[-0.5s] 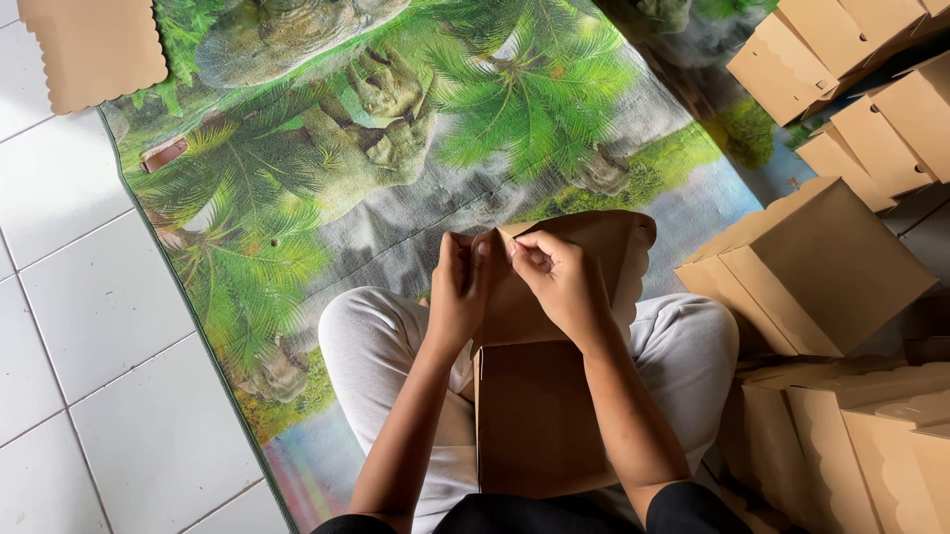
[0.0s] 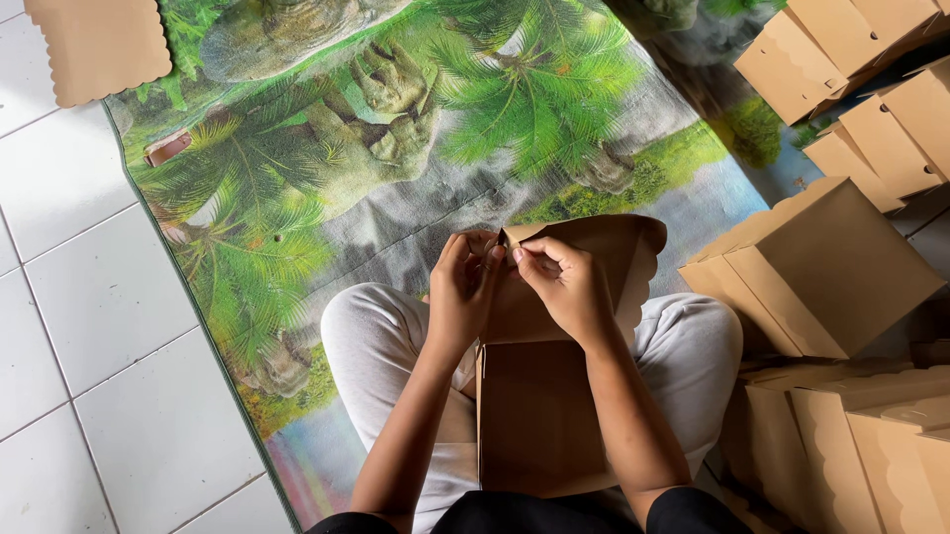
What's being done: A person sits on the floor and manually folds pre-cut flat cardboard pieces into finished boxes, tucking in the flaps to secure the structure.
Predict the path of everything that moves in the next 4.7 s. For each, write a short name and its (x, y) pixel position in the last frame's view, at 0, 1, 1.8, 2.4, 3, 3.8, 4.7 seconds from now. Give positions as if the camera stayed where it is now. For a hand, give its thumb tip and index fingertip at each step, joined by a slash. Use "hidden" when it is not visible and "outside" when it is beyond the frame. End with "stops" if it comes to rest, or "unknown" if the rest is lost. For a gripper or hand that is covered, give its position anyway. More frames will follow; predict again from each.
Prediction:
brown cardboard box with scalloped lid: (555, 350) (561, 350) (561, 350) (560, 349) (564, 347) (565, 342) (552, 238)
left hand: (500, 250)/(494, 260) (497, 255)/(498, 260) (522, 262)/(494, 244) (508, 265)/(496, 218) (508, 261)/(504, 224) (501, 251)/(502, 223) (508, 251)/(507, 202)
right hand: (520, 249)/(514, 250) (518, 256)/(516, 249) (515, 266)/(509, 262) (520, 259)/(508, 251) (520, 263)/(515, 243) (667, 252)/(658, 239) (607, 255)/(614, 218)

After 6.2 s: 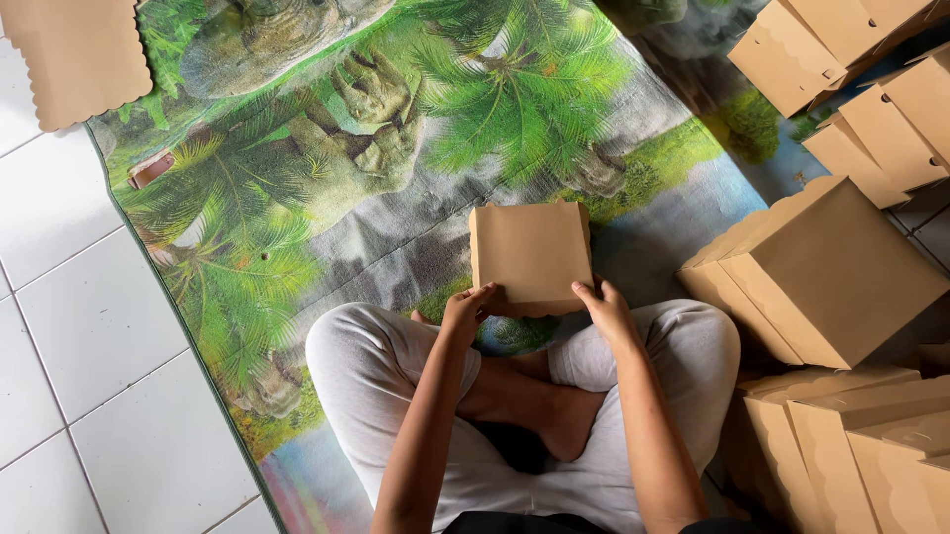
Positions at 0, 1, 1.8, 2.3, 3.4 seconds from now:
brown cardboard box with scalloped lid: (530, 258) (529, 253) (526, 240) (527, 244) (611, 234)
left hand: (494, 284)/(489, 291) (495, 277)/(470, 268) (496, 194)/(491, 184) (490, 187)/(487, 196) (543, 219)/(532, 215)
right hand: (571, 279)/(585, 281) (578, 274)/(586, 267) (557, 195)/(557, 177) (561, 183)/(553, 181) (675, 264)/(671, 250)

